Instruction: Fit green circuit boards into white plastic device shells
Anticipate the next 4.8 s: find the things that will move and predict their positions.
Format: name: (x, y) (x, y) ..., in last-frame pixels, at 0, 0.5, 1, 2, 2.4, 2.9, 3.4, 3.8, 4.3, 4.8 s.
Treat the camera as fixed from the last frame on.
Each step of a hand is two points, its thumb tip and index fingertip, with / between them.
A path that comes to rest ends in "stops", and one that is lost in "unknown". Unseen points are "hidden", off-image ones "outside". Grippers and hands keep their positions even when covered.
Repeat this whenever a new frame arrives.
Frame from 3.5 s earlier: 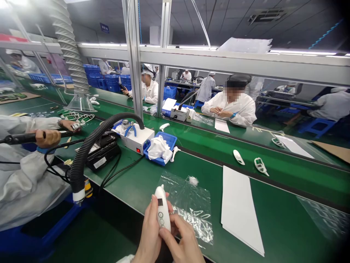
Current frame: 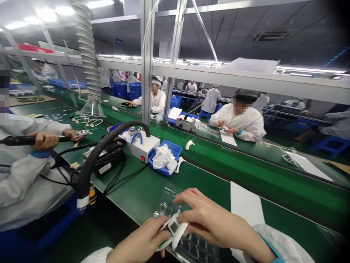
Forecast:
white shell with green circuit board: (170, 228) (114, 255) (124, 253) (135, 258) (134, 257) (118, 245) (123, 234) (126, 233) (125, 238) (128, 238)
white front cover with buttons: (180, 233) outside outside outside outside (130, 255) (131, 240) (134, 238) (134, 242) (138, 242)
small clear display lens: hidden hidden hidden hidden hidden hidden (164, 206) (165, 208) (155, 222) (156, 223)
left hand: (172, 228)/(176, 231) (152, 258)/(152, 238) (151, 248)/(153, 239) (157, 251)/(157, 252) (157, 257)/(160, 253) (147, 240)/(145, 247) (145, 236)/(145, 237) (145, 237)/(146, 234) (147, 240)/(146, 239) (150, 240)/(149, 241)
right hand: (183, 231)/(184, 234) (143, 262)/(149, 241) (150, 243)/(145, 250) (157, 244)/(156, 253) (159, 257)/outside (195, 192)/(195, 196) (167, 203)/(167, 210) (168, 208)/(167, 214) (159, 218)/(160, 228) (159, 221)/(164, 228)

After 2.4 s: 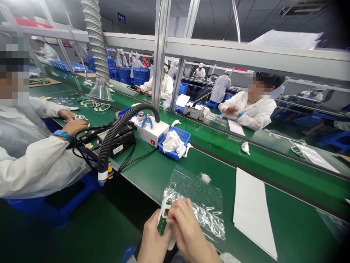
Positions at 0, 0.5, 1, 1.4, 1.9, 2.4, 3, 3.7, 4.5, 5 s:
white shell with green circuit board: (164, 216) (151, 206) (152, 201) (152, 202) (153, 206) (155, 206) (144, 209) (88, 211) (100, 211) (112, 224)
white front cover with buttons: (172, 235) (165, 213) (163, 206) (162, 206) (165, 210) (167, 210) (158, 211) (98, 203) (118, 208) (138, 223)
small clear display lens: hidden hidden (175, 184) (177, 185) (169, 195) (169, 196) (160, 197) (95, 197) (115, 199) (138, 206)
left hand: (172, 222)/(174, 219) (163, 209)/(160, 215) (158, 206)/(159, 207) (158, 207)/(159, 205) (162, 209)/(161, 209) (165, 209)/(163, 210) (157, 211)/(154, 212) (83, 200)/(98, 204) (95, 199)/(111, 204) (109, 210)/(121, 208)
right hand: (175, 221)/(172, 232) (204, 174)/(204, 177) (177, 182)/(177, 188) (180, 185)/(179, 190) (173, 193)/(174, 201) (173, 195)/(177, 200) (158, 202)/(162, 200) (103, 187)/(98, 203) (122, 197)/(114, 209) (145, 213)/(132, 218)

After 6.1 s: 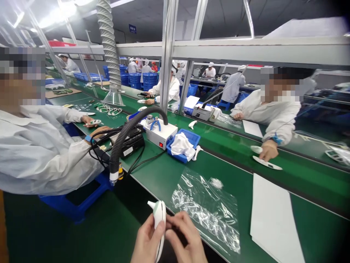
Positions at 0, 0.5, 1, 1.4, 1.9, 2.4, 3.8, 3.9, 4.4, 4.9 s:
white shell with green circuit board: (159, 225) (208, 262) (223, 248) (253, 227) (249, 225) (248, 245) (230, 237) (230, 238) (228, 189) (204, 131)
white front cover with buttons: (163, 230) outside (226, 251) (257, 233) (253, 231) (247, 246) (229, 238) (229, 239) (227, 189) (203, 131)
small clear display lens: hidden hidden (239, 244) (245, 241) (253, 237) (260, 232) (238, 231) (240, 230) hidden hidden
right hand: (168, 231)/(164, 216) outside/(206, 254) (293, 251)/(286, 252) (292, 252)/(285, 251) (275, 240)/(275, 246) (276, 241)/(278, 255) (246, 223)/(245, 227) (250, 222)/(245, 223) (243, 180)/(237, 180) (246, 166)/(246, 165)

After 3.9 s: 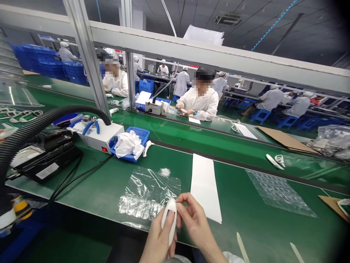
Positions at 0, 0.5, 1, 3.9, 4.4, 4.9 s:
white shell with green circuit board: (169, 221) (167, 173) (108, 124) stops
white front cover with buttons: (170, 221) (168, 172) (108, 123) stops
white shell with green circuit board: (279, 160) (279, 160) (279, 160) (279, 160) (220, 132) (149, 147)
white front cover with buttons: (274, 161) (274, 161) (274, 161) (274, 161) (214, 131) (158, 163)
left hand: (175, 210)/(177, 225) (143, 219)/(148, 208) (125, 230)/(133, 219) unknown
right hand: (177, 201)/(176, 203) (177, 165)/(175, 166) (183, 151)/(184, 150) (226, 153)/(226, 157) (221, 146)/(224, 146) (176, 170)/(171, 177)

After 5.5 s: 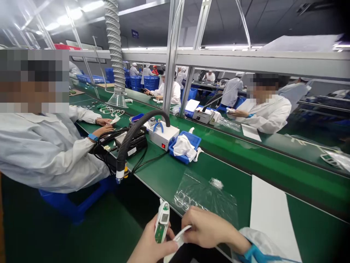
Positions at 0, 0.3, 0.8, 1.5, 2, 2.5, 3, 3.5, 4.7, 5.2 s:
white shell with green circuit board: (162, 222) (166, 229) (171, 224) (178, 226) (175, 222) (205, 227) (207, 228) (207, 229) (107, 205) (108, 197)
white front cover with buttons: (177, 243) (181, 243) (183, 259) (190, 262) (187, 237) (215, 242) (220, 245) (219, 247) (118, 196) (120, 193)
small clear display lens: hidden hidden hidden hidden hidden (234, 228) (243, 235) (218, 230) (118, 190) (121, 186)
left hand: (176, 240)/(171, 228) (178, 248)/(179, 227) (184, 236)/(181, 226) (190, 240)/(188, 227) (186, 233)/(182, 234) (209, 240)/(207, 231) (215, 242)/(210, 238) (214, 245)/(210, 241) (108, 195)/(118, 198) (109, 187)/(120, 193)
right hand: (189, 239)/(193, 243) (180, 228)/(183, 233) (184, 227)/(178, 230) (186, 229)/(182, 237) (224, 191)/(222, 194) (237, 225)/(237, 232) (246, 234)/(247, 245) (223, 227)/(226, 239) (124, 184)/(120, 198) (125, 181)/(121, 195)

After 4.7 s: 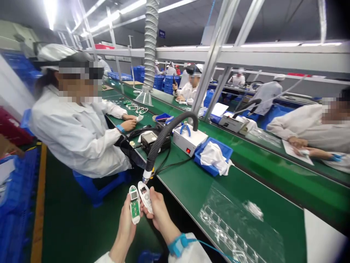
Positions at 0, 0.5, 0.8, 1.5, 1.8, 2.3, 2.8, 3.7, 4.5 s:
white shell with green circuit board: (135, 205) (137, 197) (132, 203) (167, 232) (173, 235) (176, 236) (186, 233) (219, 258) outside
white front cover with buttons: (145, 198) (148, 195) (143, 200) (189, 240) (196, 245) (202, 247) (199, 247) outside outside
small clear display lens: (144, 190) (146, 186) (141, 191) (187, 222) (194, 225) (199, 228) (203, 231) hidden hidden
left hand: (134, 192)/(141, 197) (135, 184)/(144, 193) (130, 189)/(138, 198) (165, 214)/(174, 222) (171, 216)/(181, 223) (174, 217)/(184, 224) (192, 228)/(190, 221) (231, 256)/(224, 246) unknown
right hand: (151, 186)/(144, 198) (151, 183)/(145, 195) (147, 186)/(140, 199) (196, 231)/(178, 232) (205, 237)/(185, 236) (213, 240)/(191, 239) (205, 254)/(196, 230) outside/(228, 253) outside

